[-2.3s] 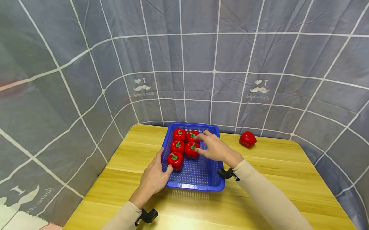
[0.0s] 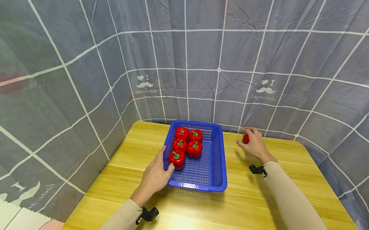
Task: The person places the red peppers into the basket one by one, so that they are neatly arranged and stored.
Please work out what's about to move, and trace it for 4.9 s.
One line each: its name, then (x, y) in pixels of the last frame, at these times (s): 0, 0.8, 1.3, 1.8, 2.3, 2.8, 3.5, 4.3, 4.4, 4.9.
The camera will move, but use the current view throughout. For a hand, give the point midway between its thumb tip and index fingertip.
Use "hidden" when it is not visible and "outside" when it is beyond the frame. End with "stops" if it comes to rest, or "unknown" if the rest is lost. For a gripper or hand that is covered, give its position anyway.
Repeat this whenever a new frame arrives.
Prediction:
red bell pepper: (248, 139) (249, 140) (250, 142) (250, 143) (252, 144) (252, 146) (249, 147) (247, 148) (247, 148) (244, 147)
right hand: (237, 135) (245, 138) (247, 141) (247, 141) (248, 141) (248, 144) (246, 145) (244, 144) (243, 144) (240, 145)

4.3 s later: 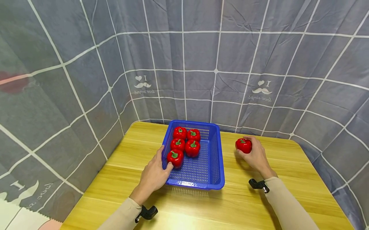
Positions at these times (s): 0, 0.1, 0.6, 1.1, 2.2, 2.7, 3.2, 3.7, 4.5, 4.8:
red bell pepper: (244, 146) (243, 146) (241, 145) (238, 143) (233, 140) (229, 141) (224, 142) (214, 143) (197, 150) (193, 155)
right hand: (241, 144) (240, 144) (237, 144) (234, 143) (229, 141) (226, 141) (219, 143) (210, 145) (193, 151) (189, 156)

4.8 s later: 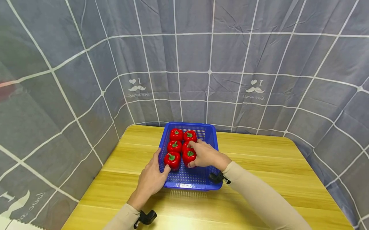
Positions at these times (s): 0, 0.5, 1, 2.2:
red bell pepper: (190, 157) (188, 163) stops
right hand: (186, 157) (187, 163) (190, 162) (210, 157)

